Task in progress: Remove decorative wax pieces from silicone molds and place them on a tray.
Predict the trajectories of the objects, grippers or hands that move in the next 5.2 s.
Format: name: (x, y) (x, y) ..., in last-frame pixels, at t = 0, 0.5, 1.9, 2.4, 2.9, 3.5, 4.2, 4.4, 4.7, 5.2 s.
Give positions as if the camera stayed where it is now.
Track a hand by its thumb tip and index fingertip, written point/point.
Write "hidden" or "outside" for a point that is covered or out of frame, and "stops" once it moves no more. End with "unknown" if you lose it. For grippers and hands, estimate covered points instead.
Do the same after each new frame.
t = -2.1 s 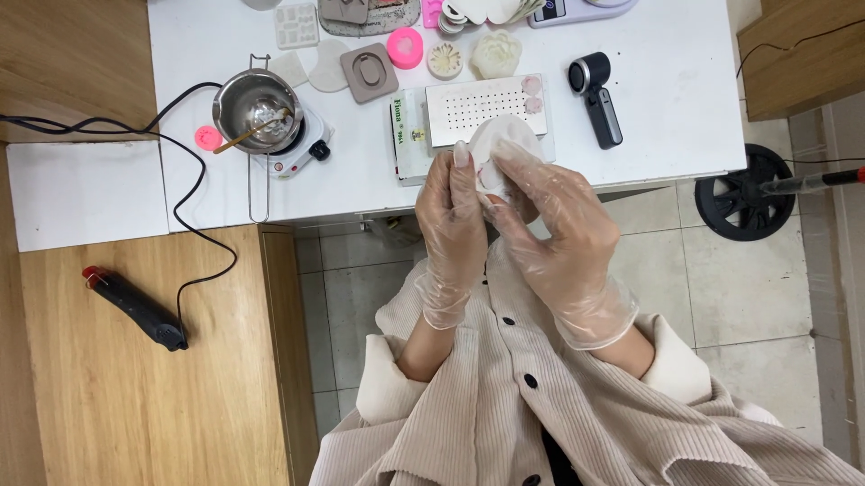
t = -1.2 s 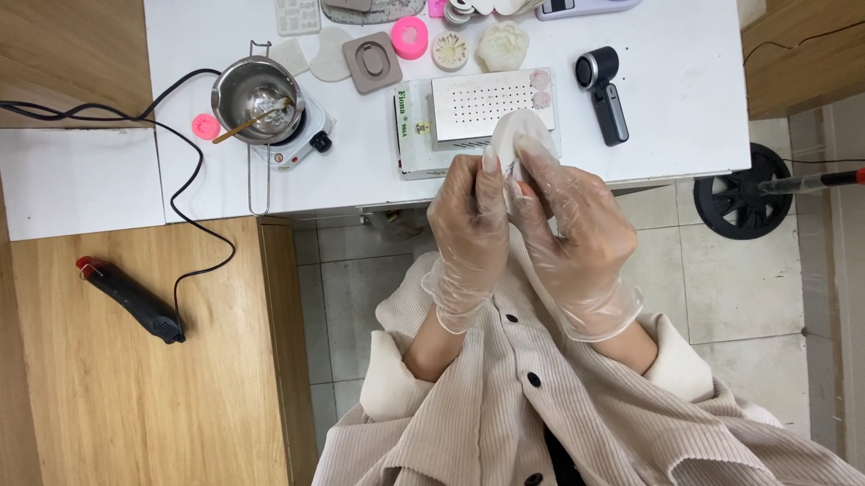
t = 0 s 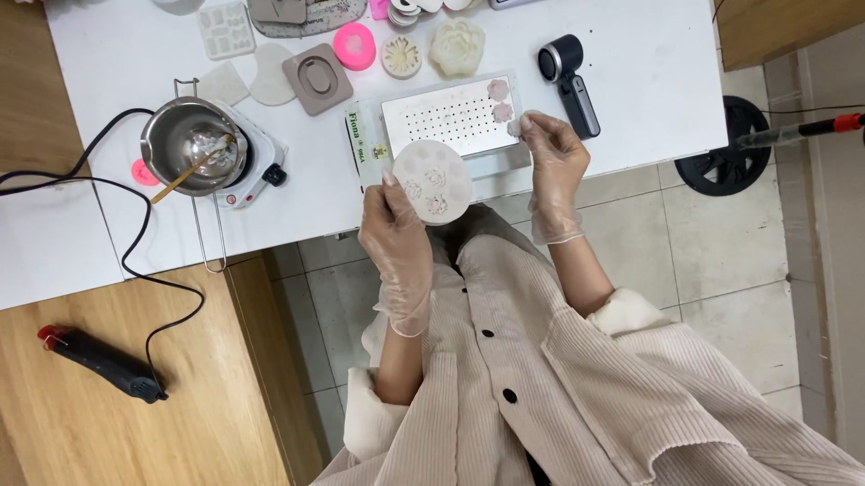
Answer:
round white silicone flower mold: (432, 182) (437, 182) (471, 163) (451, 178) (439, 178) (431, 169) (436, 159) (434, 158) (428, 153) (432, 176)
pink wax flower: (515, 128) (507, 132) hidden hidden hidden hidden hidden hidden hidden (495, 135)
pink wax flower: hidden hidden hidden hidden hidden hidden (448, 170) (445, 170) (439, 166) (444, 187)
left hand: (392, 181)/(404, 210) (398, 177)/(409, 209) (436, 210)/(437, 191) (411, 206)/(436, 194) (417, 220)/(426, 206) (426, 213)/(426, 209) (399, 193)/(416, 188) (397, 193)/(409, 181) (395, 183)/(402, 173) (404, 192)/(415, 194)
right hand: (525, 122)/(527, 117) (516, 126)/(523, 118) (486, 199)/(485, 158) (461, 231)/(462, 192) (444, 229)/(451, 182) (448, 210)/(448, 177) (454, 193)/(460, 148) (445, 193)/(452, 148) (441, 190)/(438, 154) (444, 211)/(443, 181)

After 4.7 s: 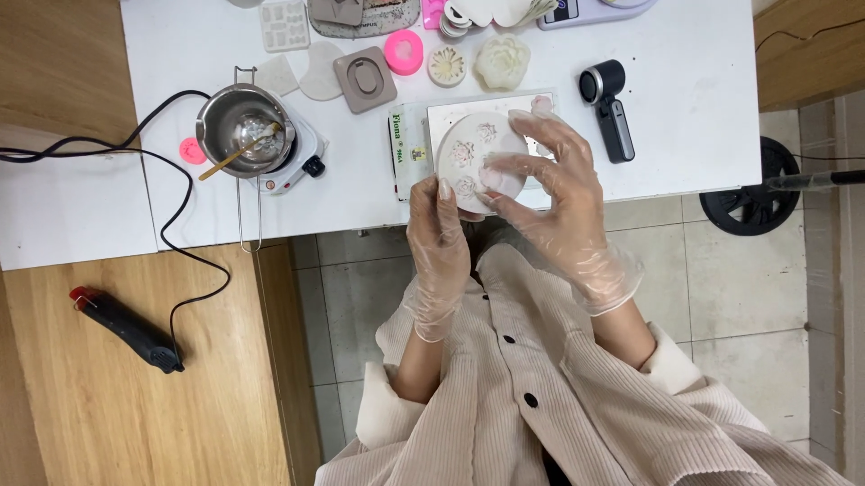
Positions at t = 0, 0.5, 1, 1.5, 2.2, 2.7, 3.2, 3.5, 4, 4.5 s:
round white silicone flower mold: (481, 162) (478, 184) (461, 178) (446, 174) (468, 181) (485, 240) (479, 247) (478, 252) (486, 257) (488, 250)
pink wax flower: (492, 175) (489, 199) (531, 126) (518, 105) stops
left hand: (446, 188)/(450, 178) (450, 197)/(457, 199) (431, 190)/(440, 192) (414, 185)/(423, 187) (422, 194)/(437, 196) (458, 216)/(461, 199) (454, 215)/(461, 208) (457, 225)/(463, 213) (474, 227)/(485, 220) (474, 220)/(486, 217)
right hand: (490, 199)/(494, 164) (487, 219)/(490, 190) (523, 150)/(530, 123) (512, 119)/(523, 94) (509, 146)/(499, 127) (515, 205)/(495, 181) (497, 251)/(508, 217) (495, 247)/(502, 213) (504, 234)/(518, 198) (517, 217)/(518, 192)

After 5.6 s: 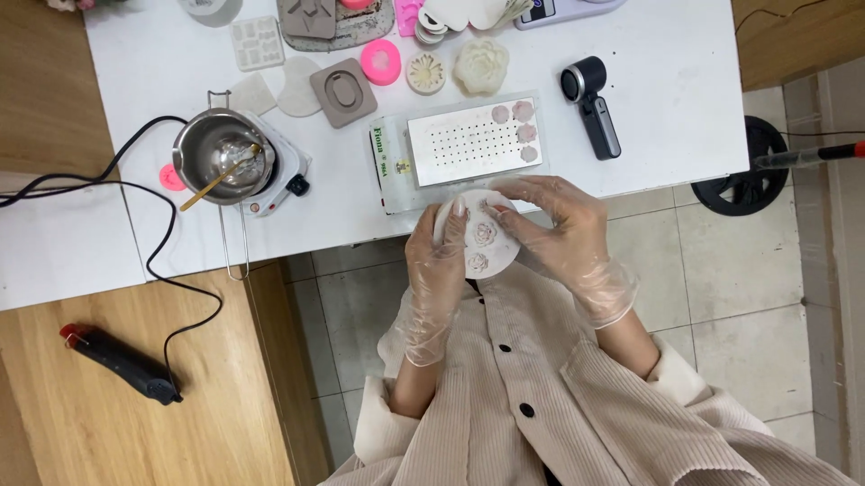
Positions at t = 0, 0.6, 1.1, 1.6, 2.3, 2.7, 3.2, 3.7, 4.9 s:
round white silicone flower mold: (481, 234) (480, 217) (482, 215) (447, 191) (405, 209) (407, 223) (408, 229) (409, 231) (470, 259)
small pink wax flower: (495, 205) (493, 190) (502, 180) (525, 147) (489, 182) (487, 186) (507, 143) (506, 146) (500, 132)
left hand: (459, 208)/(464, 206) (471, 191)/(473, 195) (468, 191)/(470, 194) (427, 172)/(431, 171) (373, 195)/(386, 191) (375, 211)/(388, 205) (377, 216)/(391, 212) (377, 218)/(392, 215) (444, 233)/(453, 225)
right hand: (500, 214)/(503, 184) (497, 197)/(505, 169) (498, 188)/(500, 164) (521, 151)/(522, 138) (493, 194)/(506, 183) (493, 190)/(501, 185) (508, 153)/(523, 149) (506, 158)/(524, 154) (502, 230)/(487, 205)

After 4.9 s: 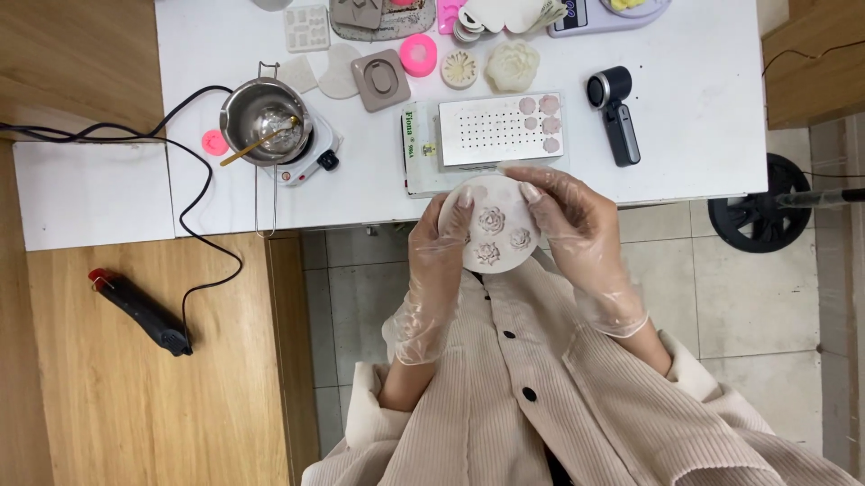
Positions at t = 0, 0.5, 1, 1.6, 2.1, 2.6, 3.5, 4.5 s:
round white silicone flower mold: (491, 224) (484, 227) (492, 240) (498, 234) (497, 228) (485, 220) (500, 205) (493, 214)
tiny pink wax flower: hidden hidden hidden hidden hidden (495, 186) (522, 164) (534, 131)
left hand: (468, 198)/(477, 195) (469, 200)/(473, 193) (486, 216)/(485, 210) (491, 206)/(490, 206) (481, 198)/(488, 200) (468, 188)/(477, 193) (494, 171)/(490, 185) (485, 179)/(485, 190)
right hand: (524, 195)/(512, 171) (496, 221)/(499, 184) (507, 219)/(514, 183) (507, 203)/(511, 179) (512, 192)/(509, 167) (503, 201)/(499, 165) (525, 173)/(528, 155) (536, 142)/(548, 131)

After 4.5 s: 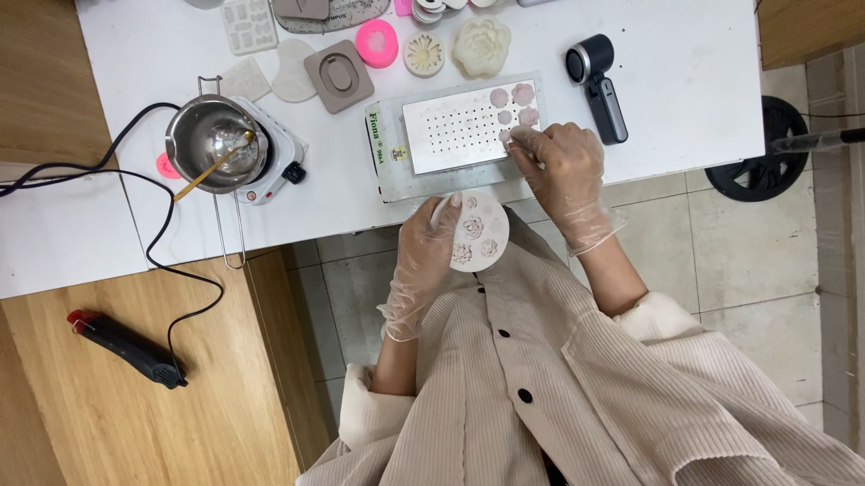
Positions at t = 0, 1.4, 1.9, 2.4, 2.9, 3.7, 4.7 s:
round white silicone flower mold: (472, 231) (461, 241) (465, 246) (473, 249) (470, 238) (475, 236) (482, 220)
tiny pink wax flower: hidden hidden hidden hidden hidden (483, 205) (496, 190)
left hand: (458, 198)/(461, 205) (444, 210)/(445, 200) (443, 214)/(451, 205) (456, 217)/(463, 213) (451, 208)/(459, 201) (457, 203)/(462, 200) (466, 187)/(464, 190)
right hand: (509, 148)/(520, 136) (470, 232)/(471, 207) (468, 236)/(475, 200) (475, 221)/(481, 198) (484, 205)/(480, 189) (485, 220)/(483, 190) (494, 200)/(497, 181)

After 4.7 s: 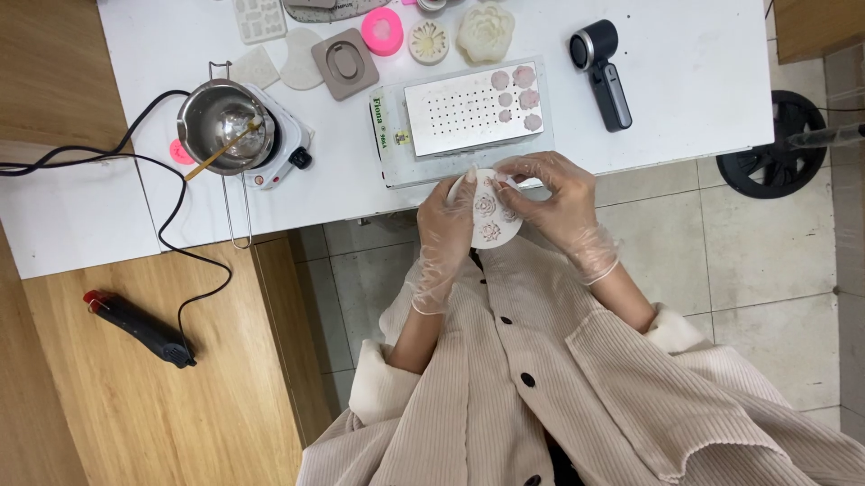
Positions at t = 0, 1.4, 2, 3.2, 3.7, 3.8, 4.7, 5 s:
round white silicone flower mold: (488, 208) (479, 213) (485, 216) (473, 214) (471, 229) (471, 230) (478, 219) (482, 217)
tiny pink wax flower: (501, 177) (519, 134) hidden (507, 138) stops
left hand: (473, 175)/(472, 179) (464, 181)/(464, 187) (478, 184)/(477, 188) (455, 188)/(462, 180) (460, 206)/(467, 200) (460, 208)/(468, 202) (456, 189)/(470, 189) (457, 186)/(473, 184)
right hand: (501, 188)/(503, 168) (525, 142)/(529, 131) (530, 140)/(514, 110) (489, 205)/(485, 171) (483, 211)/(490, 176) (482, 209)/(489, 175) (511, 194)/(504, 169) (506, 208)/(507, 174)

